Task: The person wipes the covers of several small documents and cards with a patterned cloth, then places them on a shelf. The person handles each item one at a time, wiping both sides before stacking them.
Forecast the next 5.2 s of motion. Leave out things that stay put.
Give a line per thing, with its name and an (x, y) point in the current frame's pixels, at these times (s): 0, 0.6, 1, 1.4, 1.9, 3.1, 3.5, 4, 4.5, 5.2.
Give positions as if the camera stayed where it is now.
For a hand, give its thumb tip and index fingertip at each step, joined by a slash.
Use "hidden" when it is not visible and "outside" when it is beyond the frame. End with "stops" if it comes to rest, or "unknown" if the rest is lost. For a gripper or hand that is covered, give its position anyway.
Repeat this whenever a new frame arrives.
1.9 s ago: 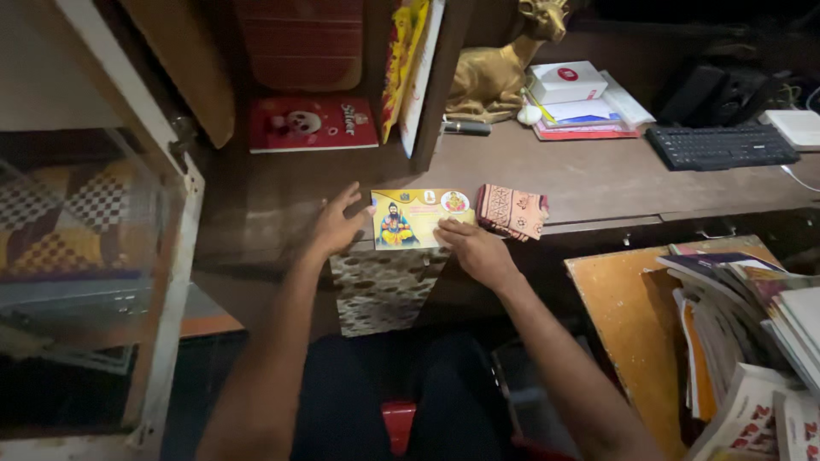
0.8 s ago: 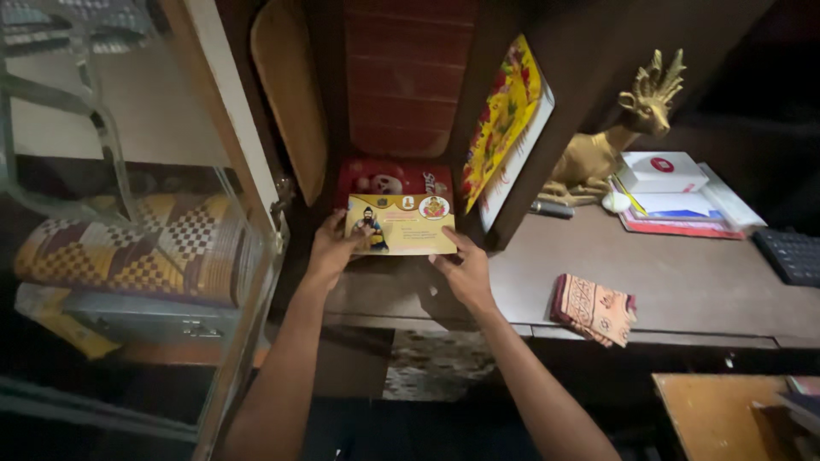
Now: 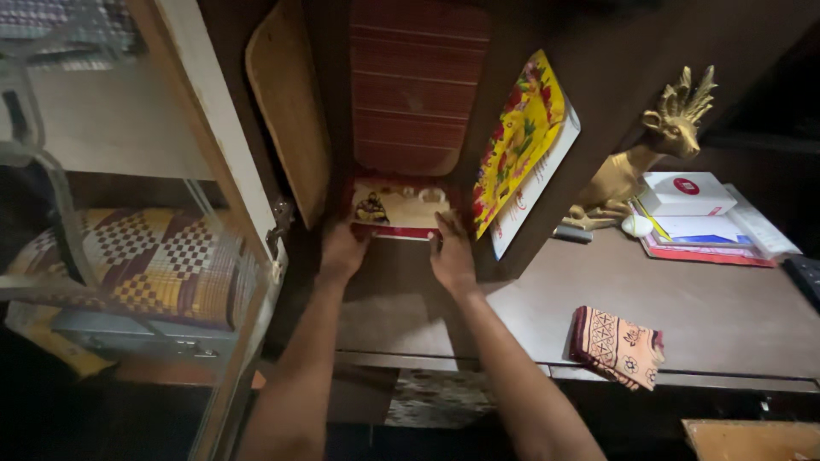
left hand: (369, 232)/(356, 206) (370, 231)/(364, 219) (374, 234)/(361, 215) (386, 244)/(371, 214) (438, 312)/(418, 277) outside outside outside outside (695, 454)/(694, 444)
right hand: (433, 234)/(437, 212) (417, 235)/(437, 214) (417, 237)/(437, 216) (419, 253)/(437, 227) (443, 314)/(457, 282) outside outside outside outside outside

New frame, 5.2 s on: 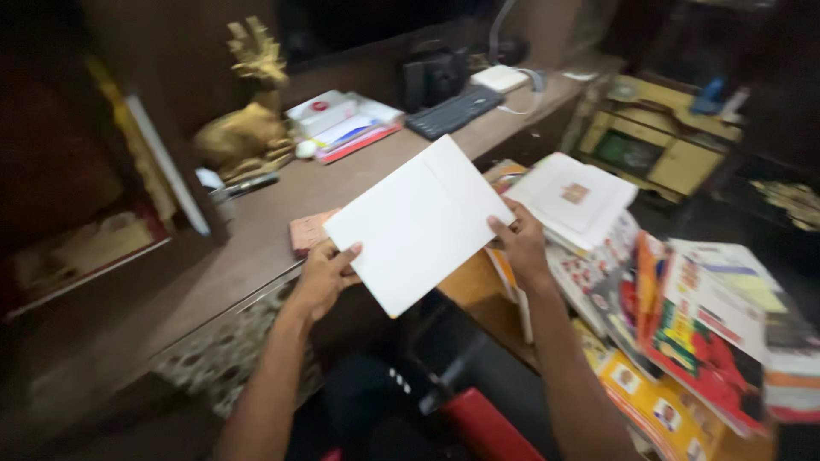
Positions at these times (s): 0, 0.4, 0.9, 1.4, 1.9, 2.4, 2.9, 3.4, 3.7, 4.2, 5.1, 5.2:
large white printed envelope: (419, 225) (261, 276) (188, 305) (207, 286) (199, 279) (183, 273) (98, 282) (98, 282) (98, 282) (188, 282) (170, 277) (174, 278)
peach and maroon patterned cloth: (310, 232) (310, 232) (310, 232) (321, 219) (297, 225) (275, 236) (246, 235) (249, 253) (240, 241) (275, 256) (183, 287) (183, 292)
left hand: (358, 245)/(365, 241) (215, 308)/(192, 293) (148, 349)/(124, 334) (160, 314)/(150, 303) (157, 319)/(145, 311) (162, 315)/(147, 309) (256, 271)/(201, 235) (211, 259)/(227, 256) (271, 254)/(250, 230) (173, 312)/(156, 296) (179, 360)/(131, 285) (180, 359)/(134, 284)
right hand: (490, 218)/(492, 202) (342, 254)/(343, 242) (290, 280)/(283, 271) (330, 243)/(318, 216) (315, 211)/(312, 206) (289, 253)/(266, 234) (263, 210)/(263, 235) (285, 207)/(264, 229) (264, 227)/(248, 232) (285, 282)/(260, 258) (169, 324)/(151, 292) (173, 333)/(149, 301)

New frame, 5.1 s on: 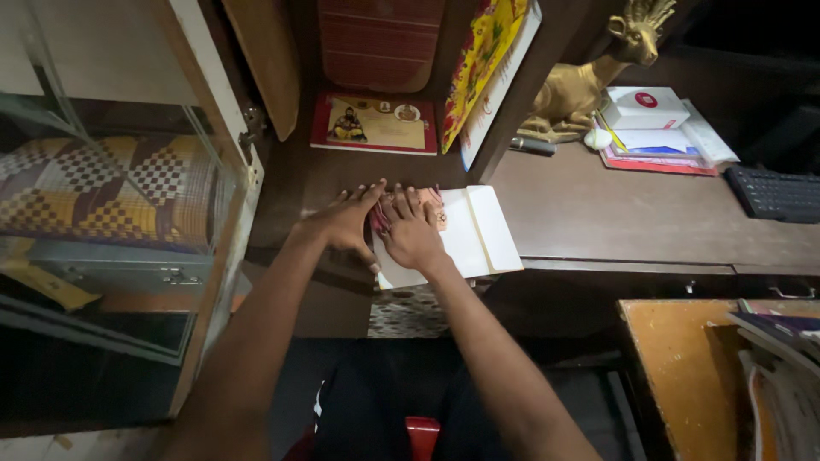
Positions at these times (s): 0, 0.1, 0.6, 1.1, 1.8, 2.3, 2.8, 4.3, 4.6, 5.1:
large white printed envelope: (448, 233) (448, 235) (453, 241) (457, 243) (459, 242) (455, 242) (454, 238) (465, 246) (463, 239) (470, 243)
peach and maroon patterned cloth: (413, 211) (412, 218) (428, 281) (521, 261) (420, 291) (503, 248) (427, 204) (485, 272) (422, 248) (431, 206)
left hand: (373, 271)/(379, 181) (373, 268)/(381, 181) (365, 283)/(394, 195) (377, 281)/(397, 199) (377, 278)/(397, 197) (400, 247)/(396, 205) (388, 269)/(381, 186) (404, 237)/(405, 223) (379, 215)/(395, 182) (384, 227)/(383, 175)
right hand: (380, 230)/(386, 194) (381, 242)/(382, 203) (414, 319)/(403, 274) (512, 269)/(500, 250) (455, 292)/(444, 258) (492, 278)/(485, 235) (407, 229)/(406, 192) (479, 305)/(462, 269) (397, 276)/(394, 240) (416, 214)/(411, 193)

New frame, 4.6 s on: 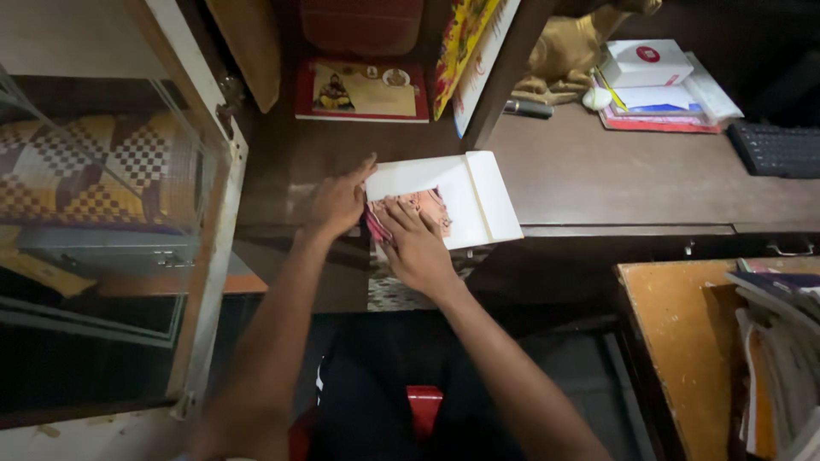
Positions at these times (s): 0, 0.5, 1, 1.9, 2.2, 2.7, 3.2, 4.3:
large white printed envelope: (443, 201) (446, 205) (443, 206) (444, 205) (442, 205) (437, 204) (448, 211) (460, 211)
peach and maroon patterned cloth: (409, 215) (419, 172) (479, 180) (563, 159) (492, 208) (486, 191) (542, 195) (545, 188)
left hand: (363, 182)/(379, 147) (370, 195)/(367, 140) (378, 190)/(389, 171) (378, 190)/(384, 170) (377, 191)/(384, 171) (383, 244)/(390, 177) (394, 245)/(396, 191) (401, 206)/(392, 195)
right hand: (384, 244)/(380, 208) (404, 181)/(397, 159) (458, 201)/(451, 169) (557, 170)/(561, 151) (478, 227)/(472, 201) (475, 215)/(467, 189) (538, 203)/(532, 188) (543, 198)/(536, 186)

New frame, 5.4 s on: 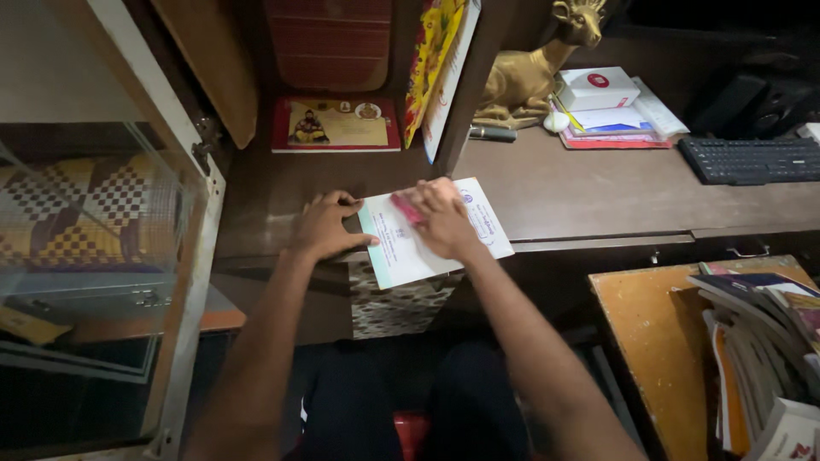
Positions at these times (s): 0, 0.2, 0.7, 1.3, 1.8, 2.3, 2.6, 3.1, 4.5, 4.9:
peach and maroon patterned cloth: (427, 201) (470, 197) (394, 240) (503, 228) (397, 262) (468, 259) (399, 232) (506, 198) (536, 211) (536, 211)
left hand: (378, 248)/(358, 208) (379, 247)/(360, 206) (366, 215)/(365, 207) (379, 230)/(358, 208) (379, 225)/(359, 206) (366, 213)/(364, 206) (361, 211)/(362, 205) (363, 211)/(362, 204) (360, 265)/(360, 269) (378, 252)/(377, 255)
right hand: (412, 223)/(405, 190) (453, 217)/(455, 184) (376, 274)/(374, 233) (483, 244)/(490, 212) (382, 294)/(378, 252) (450, 278)/(438, 251) (383, 257)/(382, 220) (486, 209)/(493, 182) (481, 233)/(482, 206) (422, 277)/(426, 243)

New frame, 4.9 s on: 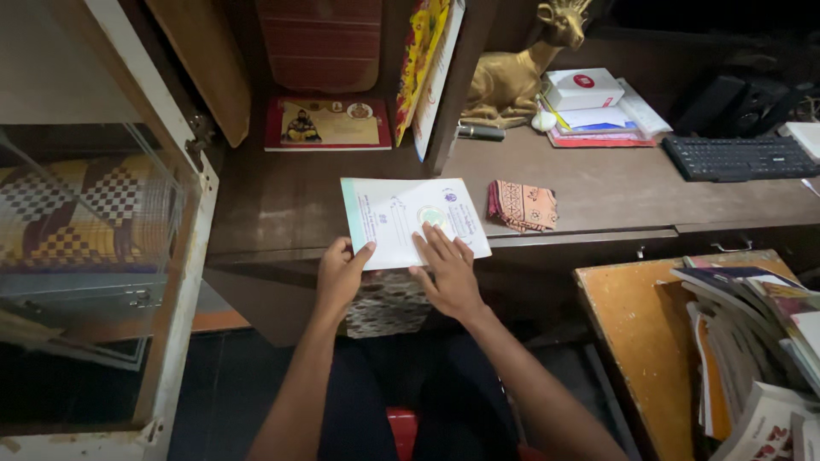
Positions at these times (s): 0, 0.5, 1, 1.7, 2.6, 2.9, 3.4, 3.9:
large white printed envelope: (414, 222) (388, 197) (330, 172) (328, 135) (327, 118) stops
left hand: (371, 245)/(371, 248) (334, 231)/(322, 206) (283, 214)/(258, 181) (284, 161)/(267, 146) (283, 152)/(266, 136) stops
right hand: (415, 269)/(418, 236) (448, 221)/(467, 190) (393, 179)/(402, 161) (378, 163)/(387, 144) (387, 148)/(389, 140) (388, 149)/(394, 138) (388, 149)/(397, 136) (384, 151)/(388, 143)

